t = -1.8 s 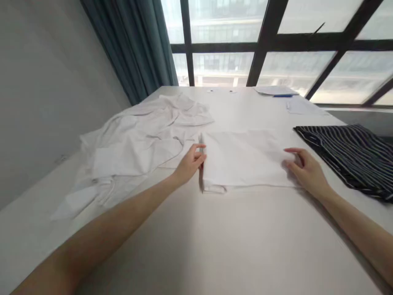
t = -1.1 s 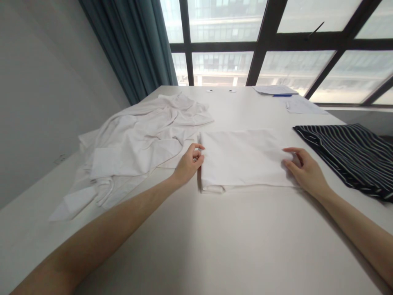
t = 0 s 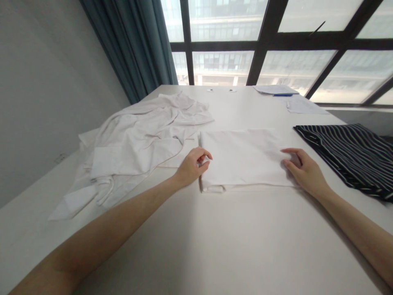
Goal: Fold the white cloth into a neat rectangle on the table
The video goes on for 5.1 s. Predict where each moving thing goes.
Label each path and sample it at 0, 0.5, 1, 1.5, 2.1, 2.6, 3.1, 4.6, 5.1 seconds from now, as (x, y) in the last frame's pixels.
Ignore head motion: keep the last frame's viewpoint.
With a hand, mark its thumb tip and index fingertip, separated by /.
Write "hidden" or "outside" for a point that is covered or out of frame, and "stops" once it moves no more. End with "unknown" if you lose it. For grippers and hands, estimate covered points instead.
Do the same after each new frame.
left hand: (207, 162)/(210, 161) (214, 172)/(217, 172) (221, 186)/(219, 177) (220, 187)/(220, 178) (220, 184)/(219, 181) (220, 183)/(219, 180) (218, 186)/(221, 181) (218, 183)/(220, 181) (219, 183)/(221, 181)

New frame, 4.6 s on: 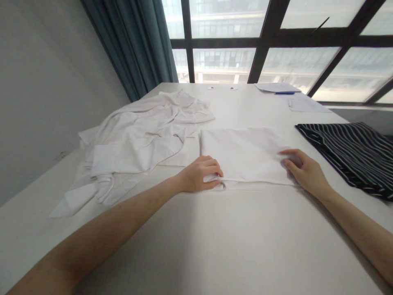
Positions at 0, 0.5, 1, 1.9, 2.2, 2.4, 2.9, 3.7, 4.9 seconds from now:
right hand: (283, 161)/(280, 155) (283, 161)/(280, 155) (282, 160)/(280, 155) (283, 161)/(279, 156) (283, 162)/(279, 156) (283, 161)/(279, 156) (283, 162)/(279, 157) (282, 161)/(278, 157) (295, 158)/(292, 148)

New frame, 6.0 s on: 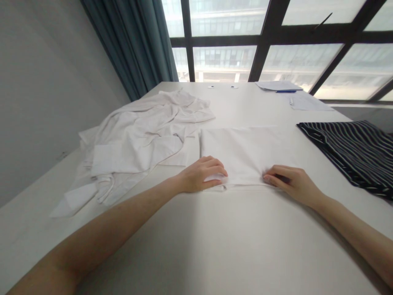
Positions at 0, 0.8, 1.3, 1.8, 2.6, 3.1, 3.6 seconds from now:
folded white cloth: (247, 157) (259, 184) (261, 184) (261, 185) (262, 186) (265, 199) (266, 199)
left hand: (222, 181)/(225, 179) (235, 226)/(250, 224) (221, 177)/(228, 160) unknown
right hand: (265, 177)/(267, 182) (263, 172)/(252, 164) (250, 156)/(242, 150) (255, 159)/(249, 147) (277, 151)/(277, 144) (282, 144)/(281, 144) (285, 144)/(286, 141)

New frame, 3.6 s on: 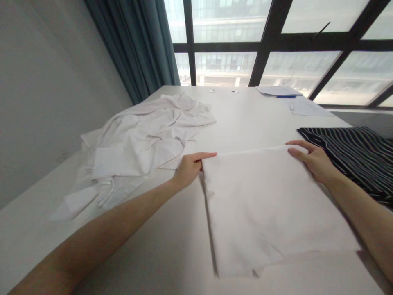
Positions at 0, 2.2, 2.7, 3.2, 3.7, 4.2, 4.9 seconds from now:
left hand: (202, 163)/(215, 155) (215, 162)/(218, 158) (215, 162)/(218, 159) (217, 166)/(217, 160) stops

